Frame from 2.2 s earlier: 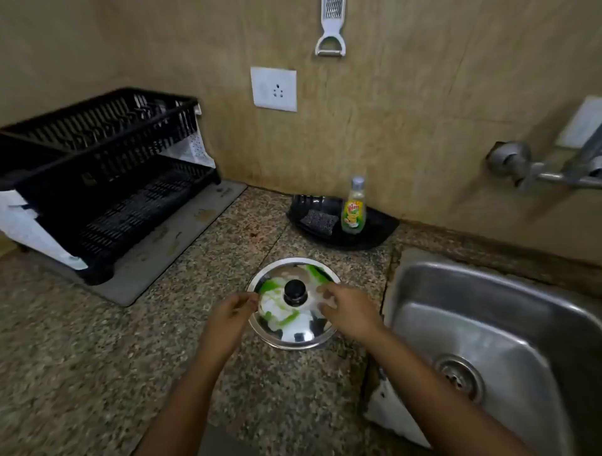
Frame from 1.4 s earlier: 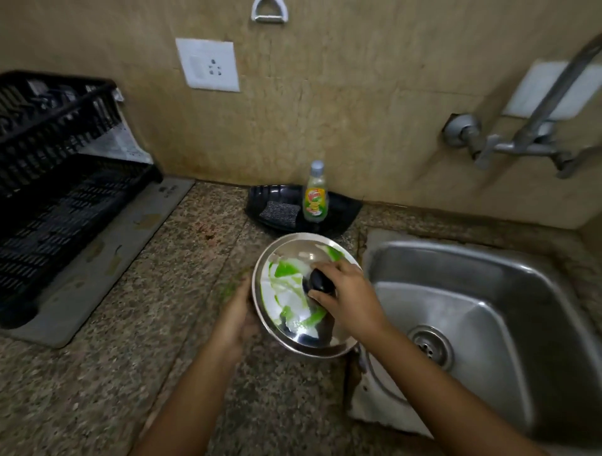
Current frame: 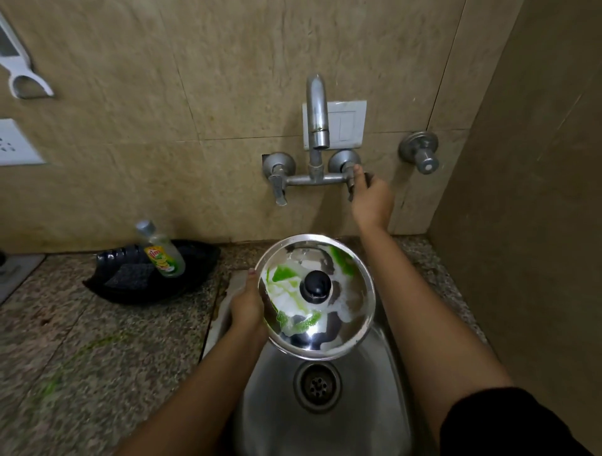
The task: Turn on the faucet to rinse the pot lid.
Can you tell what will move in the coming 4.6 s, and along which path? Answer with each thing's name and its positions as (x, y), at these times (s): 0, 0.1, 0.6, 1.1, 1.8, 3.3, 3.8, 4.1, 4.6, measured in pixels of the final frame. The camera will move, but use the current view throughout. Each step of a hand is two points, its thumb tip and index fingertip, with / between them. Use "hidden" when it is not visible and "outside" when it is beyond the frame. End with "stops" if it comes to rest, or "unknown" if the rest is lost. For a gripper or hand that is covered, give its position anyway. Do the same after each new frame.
steel pot lid with black knob: (315, 296) (319, 299) (322, 311) (332, 300) (311, 290) (296, 278) (295, 280) (306, 281) (299, 273)
left hand: (256, 268)/(277, 280) (260, 271)/(276, 279) (265, 270)/(285, 285) (274, 261)/(292, 276) (253, 274)/(270, 286) (239, 263)/(256, 272) (239, 269)/(253, 277) (250, 269)/(270, 275) (244, 255)/(263, 266)
right hand: (357, 164)/(349, 186) (356, 165)/(349, 187) (305, 279)/(319, 256) (291, 304)/(291, 279) (315, 283)/(319, 261) (315, 337)/(298, 313) (345, 309)/(338, 293) (295, 331)/(278, 309) (319, 272)/(314, 246)

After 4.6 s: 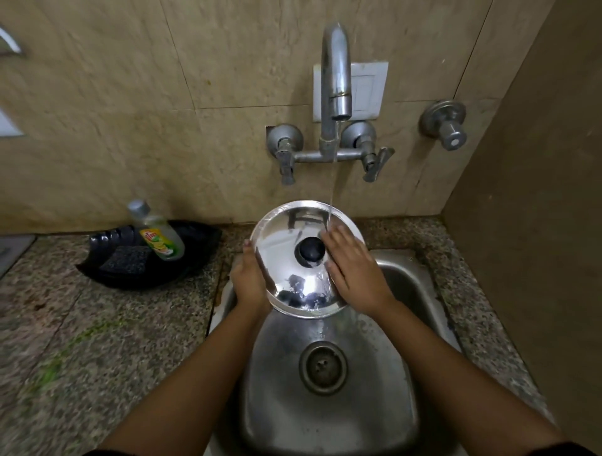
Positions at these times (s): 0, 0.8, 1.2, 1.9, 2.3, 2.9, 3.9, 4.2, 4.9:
steel pot lid with black knob: (308, 259) (344, 290) (337, 309) (309, 319) (325, 289) (346, 286) (350, 293) (320, 292) (299, 297)
left hand: (248, 239)/(269, 250) (287, 250)/(303, 271) (289, 265)/(305, 281) (246, 295)/(276, 303) (269, 268)/(291, 273) (284, 262)/(306, 270) (283, 267)/(307, 278) (262, 269)/(288, 279) (282, 271)/(282, 269)
right hand: (330, 258)/(324, 229) (338, 240)/(325, 226) (304, 332)/(297, 303) (339, 295)/(333, 281) (308, 273)/(319, 240) (290, 289)/(284, 255) (287, 288)/(284, 253) (344, 287)/(347, 248) (368, 283)/(351, 274)

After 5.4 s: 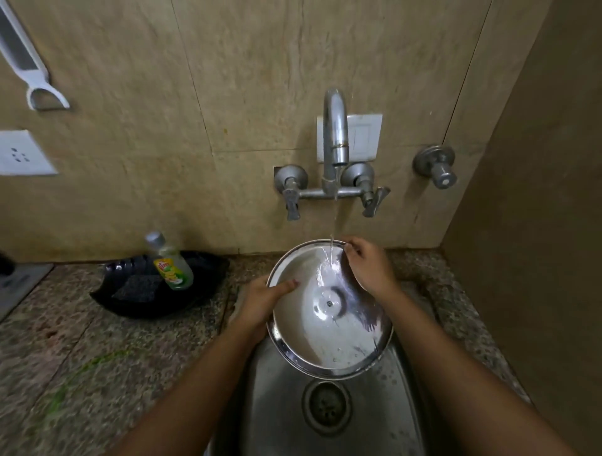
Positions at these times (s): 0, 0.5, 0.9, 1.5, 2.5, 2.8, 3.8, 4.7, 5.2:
steel pot lid with black knob: (329, 308) (340, 302) (343, 321) (335, 332) (341, 327) (327, 321) (329, 328) (337, 332) (346, 317)
left hand: (298, 283)/(298, 278) (305, 280)/(304, 276) (309, 295)/(308, 290) (304, 301)/(304, 293) (315, 293)/(316, 285) (303, 294)/(304, 288) (309, 283)/(315, 283) (312, 293)/(320, 287) (286, 269)/(311, 284)
right hand: (346, 243)/(338, 240) (373, 183)/(359, 196) (350, 247)/(352, 251) (325, 261)/(319, 262) (304, 266)/(297, 263) (342, 255)/(336, 255) (313, 265)/(308, 264) (315, 264)/(314, 263) (300, 281)/(310, 248)

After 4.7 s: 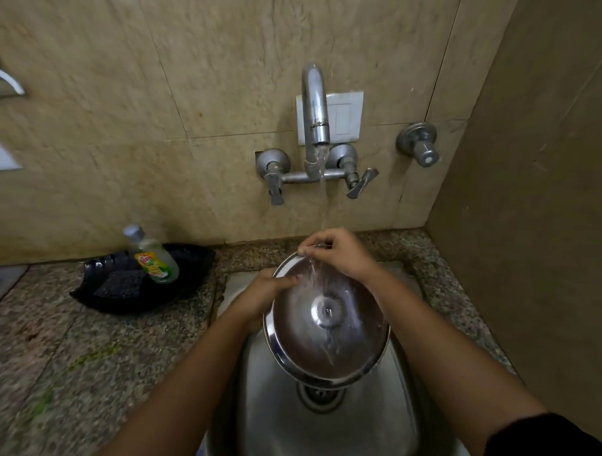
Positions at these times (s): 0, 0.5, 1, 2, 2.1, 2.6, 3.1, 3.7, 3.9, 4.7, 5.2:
steel pot lid with black knob: (326, 316) (335, 301) (327, 311) (318, 315) (325, 316) (325, 316) (333, 311) (322, 298) (318, 302) (326, 311) (308, 281)
left hand: (300, 280)/(308, 273) (273, 257)/(299, 270) (266, 284)/(290, 289) (261, 288)/(283, 296) (268, 290)/(289, 301) (268, 281)/(289, 292) (289, 263)/(297, 283) (282, 262)/(291, 272) (294, 252)/(294, 274) (292, 257)/(305, 269) (251, 257)/(279, 264)
right hand: (301, 250)/(301, 249) (288, 268)/(296, 235) (300, 270)/(318, 238) (308, 369)/(294, 327) (315, 376)/(300, 332) (337, 267)/(339, 280) (290, 247)/(294, 252) (329, 235)/(323, 238) (303, 243)/(303, 245) (298, 250)/(303, 248) (310, 324)/(301, 288)

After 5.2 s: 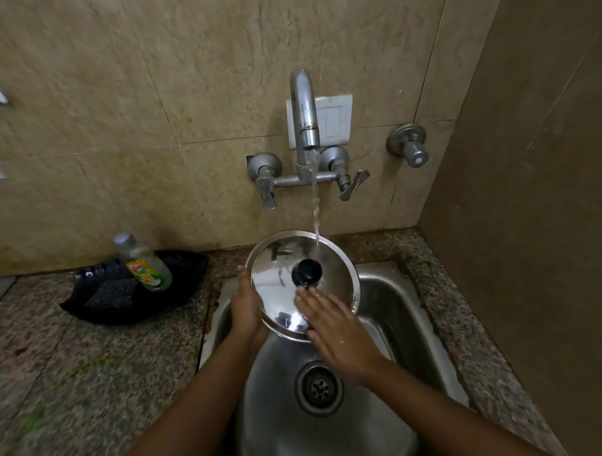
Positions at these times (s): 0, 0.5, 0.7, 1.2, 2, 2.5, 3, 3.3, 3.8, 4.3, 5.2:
steel pot lid with black knob: (303, 285) (305, 284) (299, 278) (320, 270) (319, 312) (312, 311) (277, 284) (286, 310) (290, 306) (344, 288) (305, 296)
left hand: (245, 263)/(273, 268) (246, 262)/(275, 272) (240, 256)/(268, 266) (263, 242)/(284, 251) (295, 272)/(298, 282) (280, 253)/(285, 273) (219, 267)/(237, 273) (247, 291)/(268, 304) (227, 287)/(260, 284) (282, 267)/(308, 271) (273, 267)/(287, 278)
right hand: (306, 328)/(296, 292) (313, 319)/(296, 290) (340, 288)/(329, 270) (366, 267)/(363, 256) (300, 249)/(300, 248) (292, 248)/(298, 250) (335, 309)/(314, 273) (319, 295)/(303, 291) (296, 260)/(296, 250) (363, 249)/(360, 239) (314, 346)/(305, 323)

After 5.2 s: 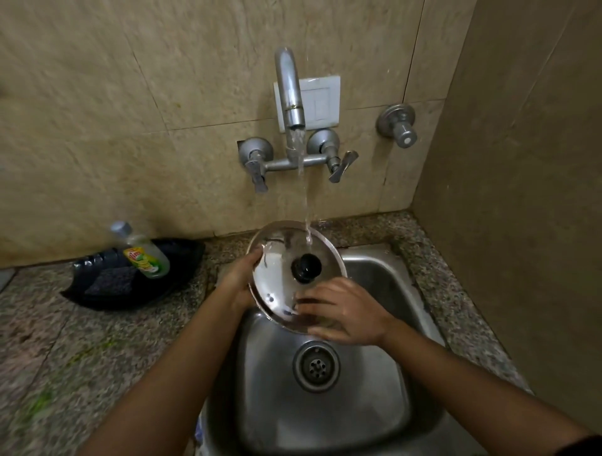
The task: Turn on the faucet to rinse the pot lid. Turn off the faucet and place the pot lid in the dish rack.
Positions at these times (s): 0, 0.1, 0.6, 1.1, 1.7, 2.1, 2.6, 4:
steel pot lid with black knob: (297, 276) (295, 280) (318, 267) (290, 259) (288, 259) (262, 261) outside outside
left hand: (265, 249)/(280, 259) (270, 245)/(277, 255) (295, 226)/(296, 244) (245, 222)/(254, 241) (236, 268)/(245, 271) (220, 286)/(229, 283) outside outside
right hand: (307, 322)/(297, 301) (312, 290)/(312, 284) (330, 164)/(335, 172) (332, 175)/(337, 156) (324, 240)/(319, 231) (294, 244)/(289, 235) (64, 215)/(60, 212) outside

